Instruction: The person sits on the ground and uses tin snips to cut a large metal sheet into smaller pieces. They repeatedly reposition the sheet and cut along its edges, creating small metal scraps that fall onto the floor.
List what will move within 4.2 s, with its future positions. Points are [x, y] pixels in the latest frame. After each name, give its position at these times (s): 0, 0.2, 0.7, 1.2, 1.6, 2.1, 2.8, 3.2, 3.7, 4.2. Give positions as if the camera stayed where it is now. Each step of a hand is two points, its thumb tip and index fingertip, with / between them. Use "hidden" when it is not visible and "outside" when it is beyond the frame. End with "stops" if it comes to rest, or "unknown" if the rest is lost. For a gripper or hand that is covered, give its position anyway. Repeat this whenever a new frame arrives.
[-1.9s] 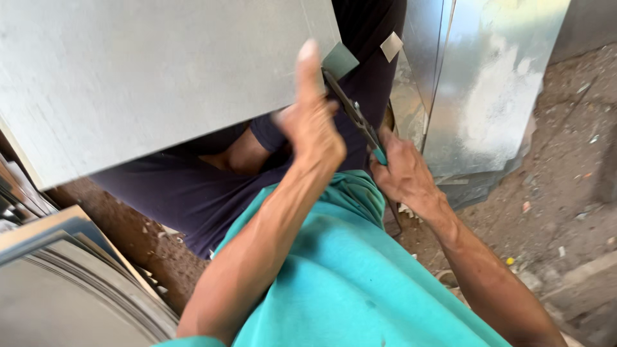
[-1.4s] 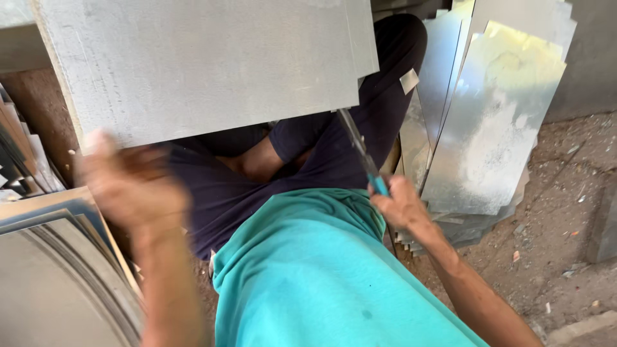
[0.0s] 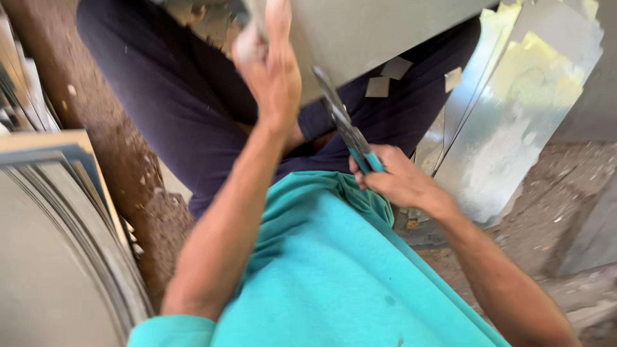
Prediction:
tin snips with teal handles: [345, 125] [405, 144] [422, 119] [419, 118] [403, 124] [396, 131] [384, 138] [411, 125] [405, 127] [346, 168]
grey metal sheet with notched corners: [366, 34] outside [277, 11] [270, 13] outside outside hidden hidden hidden hidden
left hand: [281, 7]/[289, 41] [349, 52]/[351, 69] [402, 70]/[396, 66] [402, 72]/[396, 66] [384, 59]/[367, 62] [325, 54]/[312, 34] outside outside [418, 30]/[404, 47] [133, 182]/[143, 182]
right hand: [369, 184]/[359, 176] [391, 191]/[375, 171] [382, 176]/[373, 150] [382, 171]/[375, 166] [394, 170]/[398, 167] [377, 172]/[373, 168] [368, 181]/[364, 176] [380, 169]/[376, 167] [376, 172]/[372, 170] [377, 178]/[390, 170]

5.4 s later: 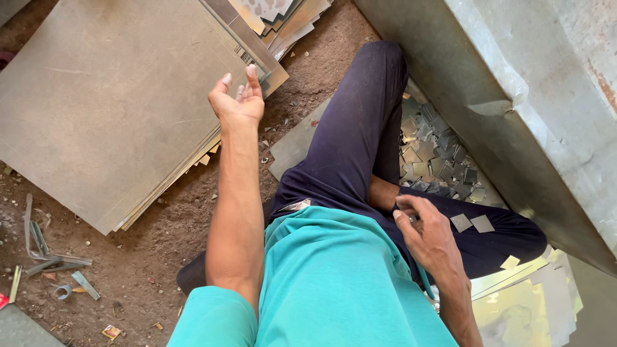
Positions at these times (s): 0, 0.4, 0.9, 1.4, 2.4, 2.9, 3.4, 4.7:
dull grey metal sheet: [116, 101] [116, 112] [189, 120] [256, 83] outside [585, 140] [585, 140] hidden
dull grey metal sheet: hidden hidden [62, 126] [62, 126] [62, 126] [142, 128] [137, 179] outside
left hand: [230, 75]/[245, 84] [225, 86]/[244, 90] [302, 163]/[317, 169] [231, 184]/[241, 176] [410, 86]/[414, 96] [217, 102]/[238, 102] [244, 194]/[268, 200] [601, 144]/[578, 135]
right hand: [397, 212]/[400, 198] [386, 198]/[386, 184] [314, 137]/[310, 128] [416, 192]/[428, 164] [538, 176]/[560, 164] [445, 158]/[448, 145] [274, 181]/[266, 169] outside

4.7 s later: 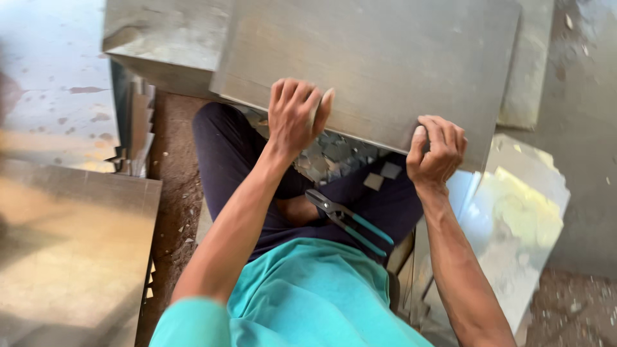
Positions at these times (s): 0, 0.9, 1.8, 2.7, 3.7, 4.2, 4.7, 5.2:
tin snips with teal handles: [343, 218] [343, 218] [343, 218] [343, 218] [362, 221] [437, 227] [345, 167] [344, 200]
dull grey metal sheet: [371, 67] [289, 61] stops
shiny reflective metal sheet: [67, 255] outside [347, 60] [406, 47] [433, 72] [467, 91] stops
left hand: [334, 98]/[322, 100] [73, 262]/[96, 246] [437, 217]/[414, 223] [380, 151]/[392, 136] [281, 51]/[277, 45] [314, 156]/[318, 170] [379, 200]/[379, 167] [370, 203]/[379, 187]
right hand: [424, 133]/[425, 121] [157, 237]/[153, 225] [472, 160]/[457, 163] [444, 156]/[462, 139] [375, 222]/[374, 235] [388, 258]/[380, 245] [345, 281]/[347, 252] [354, 287]/[362, 283]

